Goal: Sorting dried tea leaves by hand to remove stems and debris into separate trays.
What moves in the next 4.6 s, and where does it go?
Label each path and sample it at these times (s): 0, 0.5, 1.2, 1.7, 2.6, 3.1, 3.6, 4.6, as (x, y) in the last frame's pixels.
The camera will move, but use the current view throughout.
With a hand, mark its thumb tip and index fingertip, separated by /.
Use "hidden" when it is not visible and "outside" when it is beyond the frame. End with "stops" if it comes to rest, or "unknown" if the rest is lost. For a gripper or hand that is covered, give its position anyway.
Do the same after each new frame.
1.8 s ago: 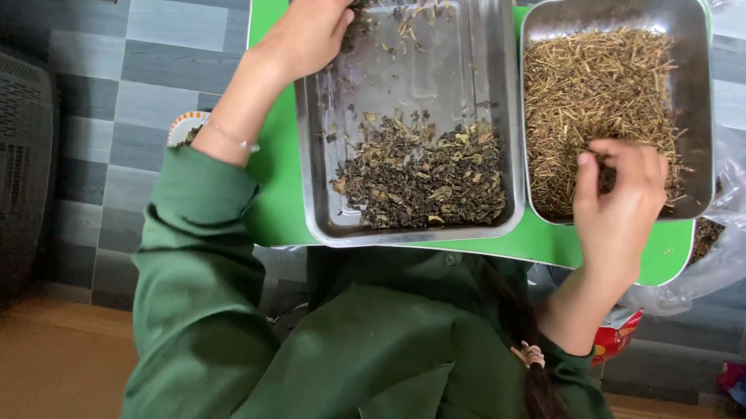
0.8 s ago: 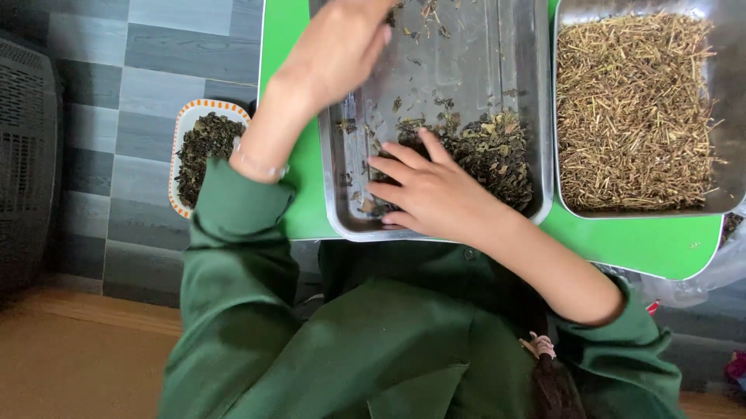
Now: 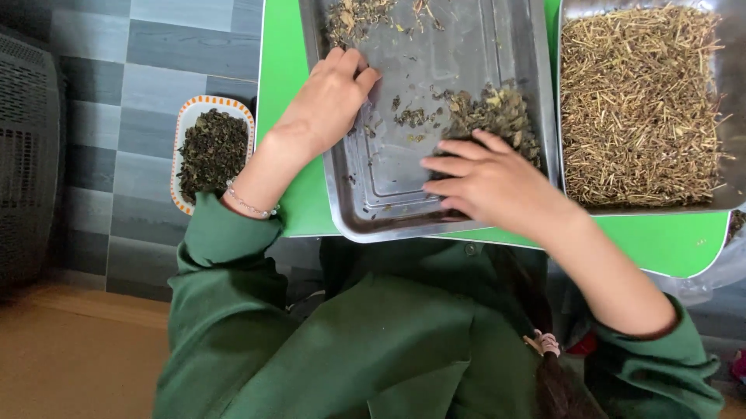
large pile of dark tea leaves: (492, 137) (500, 139) (503, 125) stops
small pile of leaf bits and stems: (361, 16) (361, 16) (361, 16) (361, 16) (361, 16) (372, 11) (377, 5) outside
left hand: (346, 91)/(373, 72) (346, 100)/(385, 83) (455, 143)/(469, 124) (438, 158)/(446, 133) (412, 113)/(413, 96) (350, 31)/(362, 6) (366, 52)/outside outside
right hand: (446, 211)/(424, 192) (478, 147)/(461, 129) (539, 190)/(519, 171) (565, 221)/(580, 217) (553, 235)/(559, 246) (498, 181)/(522, 189) outside (344, 110)/(349, 95)

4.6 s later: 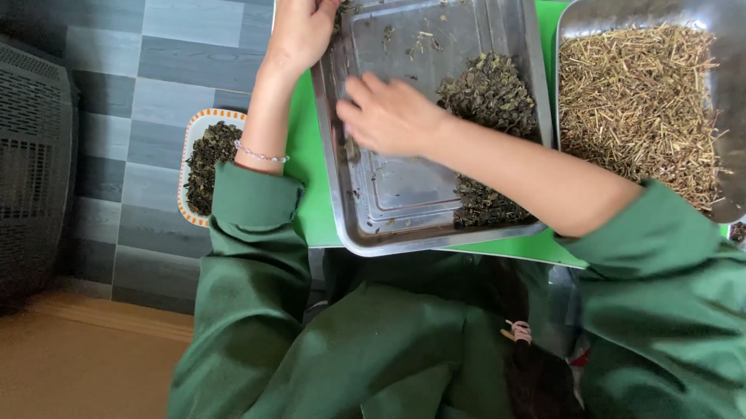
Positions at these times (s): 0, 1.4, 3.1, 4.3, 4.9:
small pile of leaf bits and stems: (345, 16) (375, 150) (375, 150) (379, 170) (376, 167)
left hand: outside/(322, 6) (343, 51)/(375, 46) (363, 42)/(351, 39) (380, 172)/(388, 169) (390, 143)/(394, 145)
right hand: (348, 122)/(352, 107) (394, 43)/outside (414, 179)/(390, 151) (407, 173)/(414, 158) (398, 186)/(396, 181)

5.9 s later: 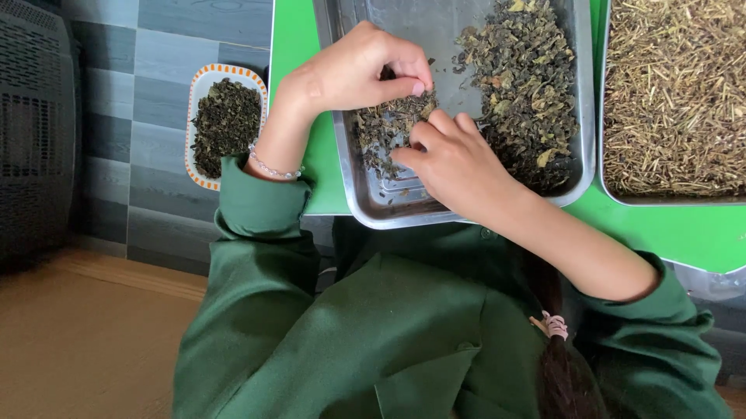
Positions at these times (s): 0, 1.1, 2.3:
left hand: (423, 86)/(426, 92) (439, 90)/(444, 92) (455, 108)/(454, 112)
right hand: (427, 161)/(400, 154) (653, 107)/(647, 114) (457, 156)/(460, 130)

